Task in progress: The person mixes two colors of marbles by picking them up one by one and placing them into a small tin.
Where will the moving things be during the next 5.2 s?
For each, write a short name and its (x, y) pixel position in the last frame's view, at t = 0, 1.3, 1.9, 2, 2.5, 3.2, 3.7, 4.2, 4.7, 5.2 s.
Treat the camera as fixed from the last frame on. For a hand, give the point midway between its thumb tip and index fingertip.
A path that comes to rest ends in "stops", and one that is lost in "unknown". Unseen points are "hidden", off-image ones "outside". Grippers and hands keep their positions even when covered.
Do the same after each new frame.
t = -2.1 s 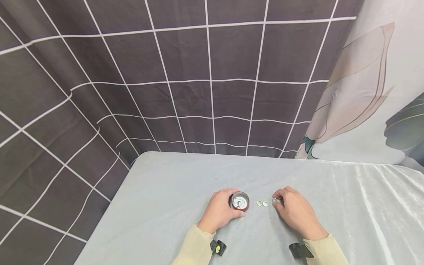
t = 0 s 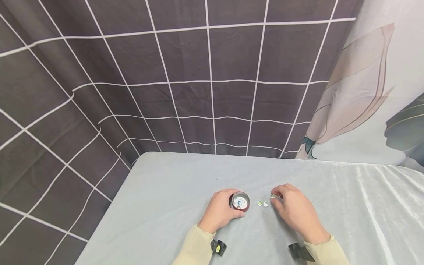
green glass marble: (273, 197) (267, 197) (262, 198) (261, 199) (256, 202) (249, 203) (246, 204) (246, 204) (245, 205) hidden
right hand: (276, 198) (269, 200) (264, 201) (263, 201) (258, 205) (250, 206) stops

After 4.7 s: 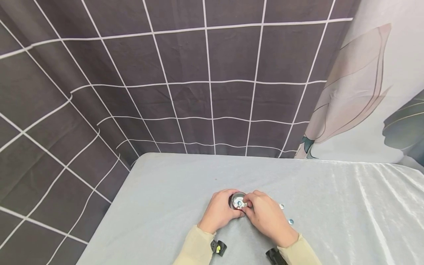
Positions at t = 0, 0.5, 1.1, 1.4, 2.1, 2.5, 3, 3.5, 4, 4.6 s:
right hand: (247, 208) (249, 208) (255, 206) (258, 206) (266, 209) (270, 210) (277, 215) (283, 221) (288, 222) (292, 224)

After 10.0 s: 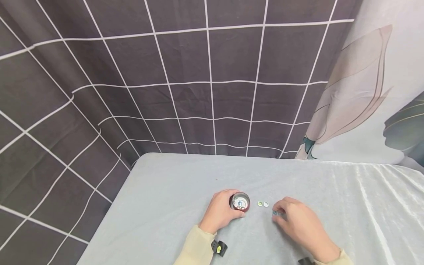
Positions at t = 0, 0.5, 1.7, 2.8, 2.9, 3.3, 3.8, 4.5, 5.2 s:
blue glass marble: (275, 213) (270, 210) (261, 209) (253, 205) (253, 205) (249, 205) (247, 204) (246, 201) (245, 201)
right hand: (278, 218) (273, 215) (264, 212) (255, 210) (254, 209) (251, 209) (249, 208) (248, 205) (249, 204)

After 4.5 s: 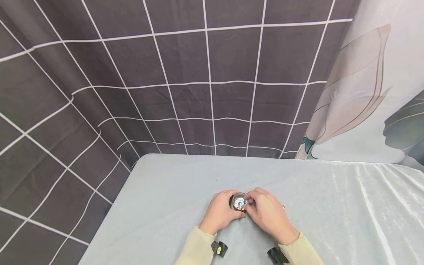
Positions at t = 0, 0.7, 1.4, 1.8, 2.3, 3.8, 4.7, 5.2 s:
right hand: (248, 205) (249, 205) (250, 205) (251, 204) (256, 205) (268, 209) (271, 213) (275, 211)

